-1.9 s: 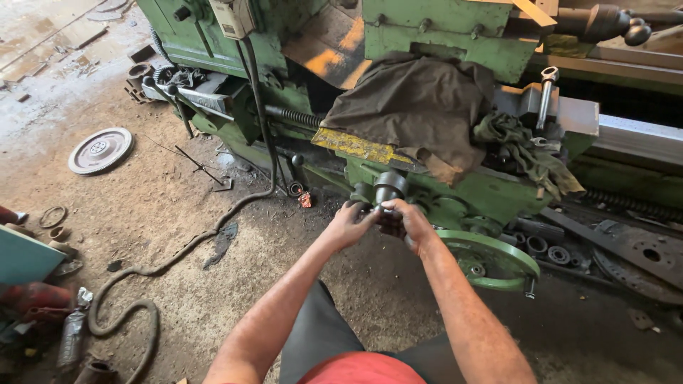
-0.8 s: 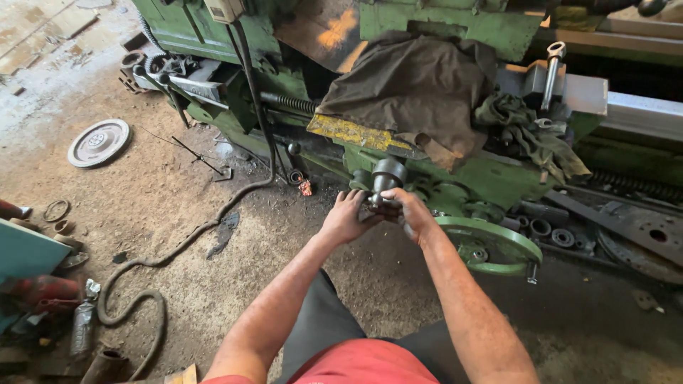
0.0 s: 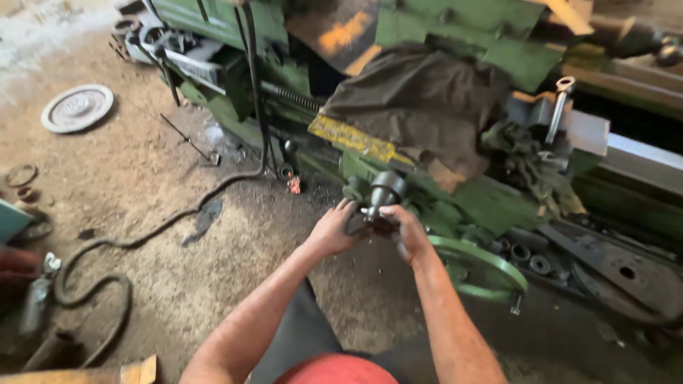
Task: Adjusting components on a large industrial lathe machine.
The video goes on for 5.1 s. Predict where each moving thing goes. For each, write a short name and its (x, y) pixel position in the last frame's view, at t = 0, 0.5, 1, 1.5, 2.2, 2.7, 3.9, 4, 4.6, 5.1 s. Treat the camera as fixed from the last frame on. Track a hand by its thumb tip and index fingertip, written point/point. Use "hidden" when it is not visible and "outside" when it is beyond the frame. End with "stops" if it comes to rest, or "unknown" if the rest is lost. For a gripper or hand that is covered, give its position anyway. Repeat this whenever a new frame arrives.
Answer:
left hand: (369, 234)/(355, 202) (367, 232)/(357, 202) (358, 222)/(351, 193) (354, 205)/(344, 213) (367, 214)/(354, 204) (367, 214)/(361, 203) (366, 210)/(353, 203) stops
right hand: (387, 209)/(375, 209) (388, 211)/(376, 209) (389, 212)/(377, 210) (388, 215)/(375, 212) (388, 211)/(373, 211) (366, 185)/(379, 184) (383, 181)/(399, 176) stops

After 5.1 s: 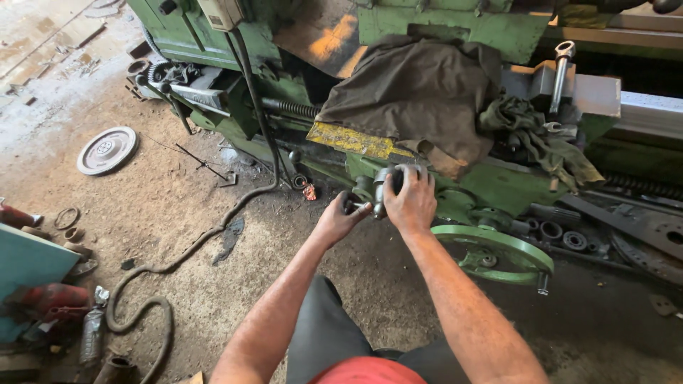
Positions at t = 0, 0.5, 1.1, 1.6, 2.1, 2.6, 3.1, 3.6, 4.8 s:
left hand: (371, 208)/(357, 202) (368, 214)/(353, 206) (370, 216)/(354, 206) (370, 209)/(344, 189) (369, 200)/(355, 197) (368, 204)/(349, 193) (369, 204)/(348, 194) (367, 205)/(346, 189) (372, 206)/(348, 188)
right hand: (387, 178)/(399, 170) (384, 182)/(397, 171) (388, 181)/(398, 168) (383, 177)/(393, 166) (373, 177)/(409, 180) (371, 184)/(406, 183) (370, 187)/(388, 191) (369, 187)/(387, 190) (372, 184)/(392, 189)

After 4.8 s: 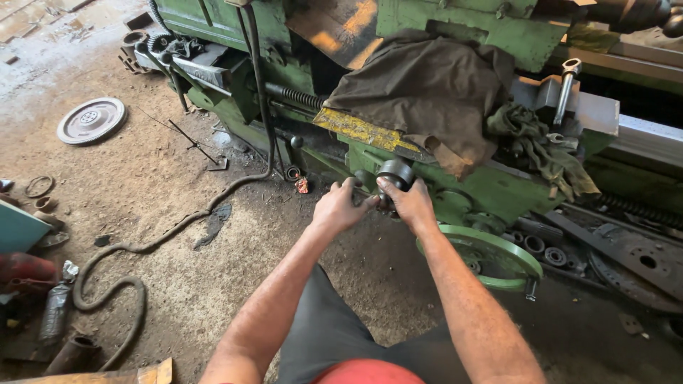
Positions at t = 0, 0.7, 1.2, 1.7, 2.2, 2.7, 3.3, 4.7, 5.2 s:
left hand: (377, 202)/(353, 182) (364, 193)/(356, 199) (364, 191)/(356, 199) (365, 192)/(354, 195) (364, 192)/(354, 199) (364, 192)/(353, 199) (359, 192)/(346, 191) (358, 192)/(348, 187) (361, 190)/(353, 180)

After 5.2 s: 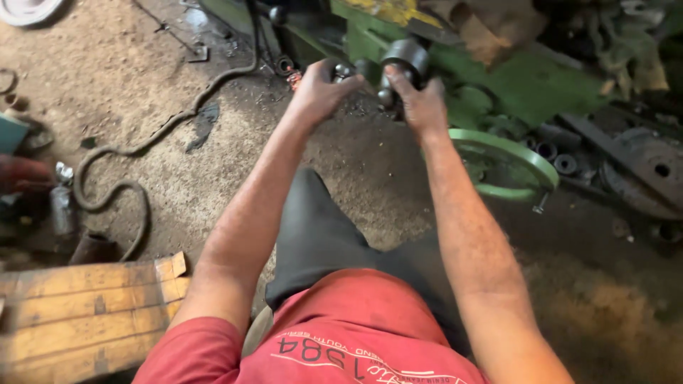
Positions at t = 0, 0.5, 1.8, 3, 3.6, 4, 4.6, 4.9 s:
left hand: (362, 78)/(351, 66) (354, 85)/(347, 74) (358, 89)/(345, 81) (361, 96)/(348, 83) (366, 90)/(349, 74) (348, 78)/(351, 85) (342, 76)/(339, 83) (343, 76)/(343, 81)
right hand: (391, 71)/(413, 78) (382, 77)/(404, 72) (387, 79)/(405, 72) (386, 88)/(397, 76) (382, 80)/(389, 90) (382, 85)/(392, 103) stops

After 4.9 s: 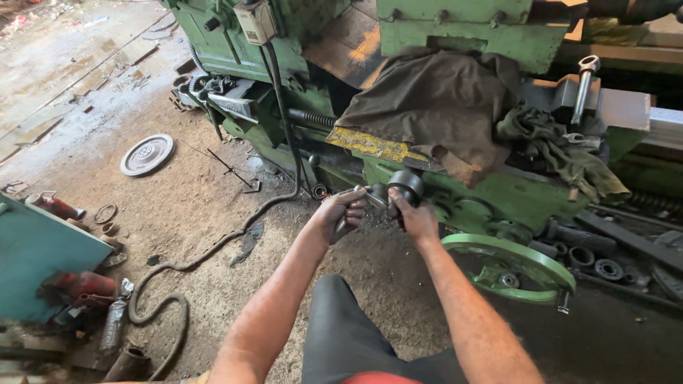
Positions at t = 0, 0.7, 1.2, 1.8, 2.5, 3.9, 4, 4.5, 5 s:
right hand: (392, 194)/(400, 212) (393, 192)/(399, 207) (394, 192)/(398, 205) (393, 193)/(397, 210) (395, 191)/(395, 205) (396, 194)/(399, 201) stops

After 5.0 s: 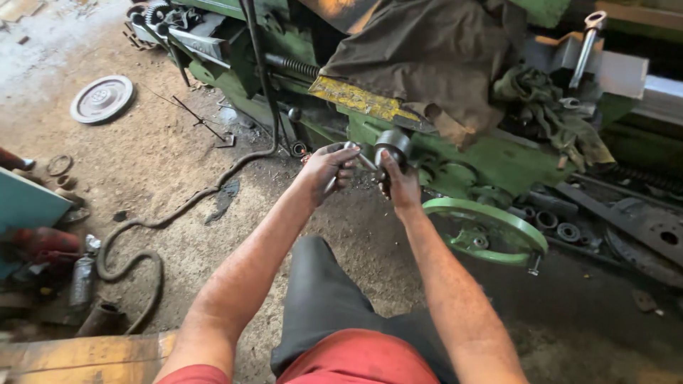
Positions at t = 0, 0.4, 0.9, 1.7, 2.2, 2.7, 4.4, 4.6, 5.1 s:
steel cross-slide crank handle with dial: (378, 171) (376, 171) (376, 172) (374, 172) (373, 172) (371, 173) (354, 129) stops
right hand: (385, 156)/(383, 162) (385, 154)/(382, 168) (385, 154)/(383, 161) (384, 155)/(386, 157) (383, 155)/(383, 156) (381, 156)/(380, 158) (366, 122)/(355, 122) stops

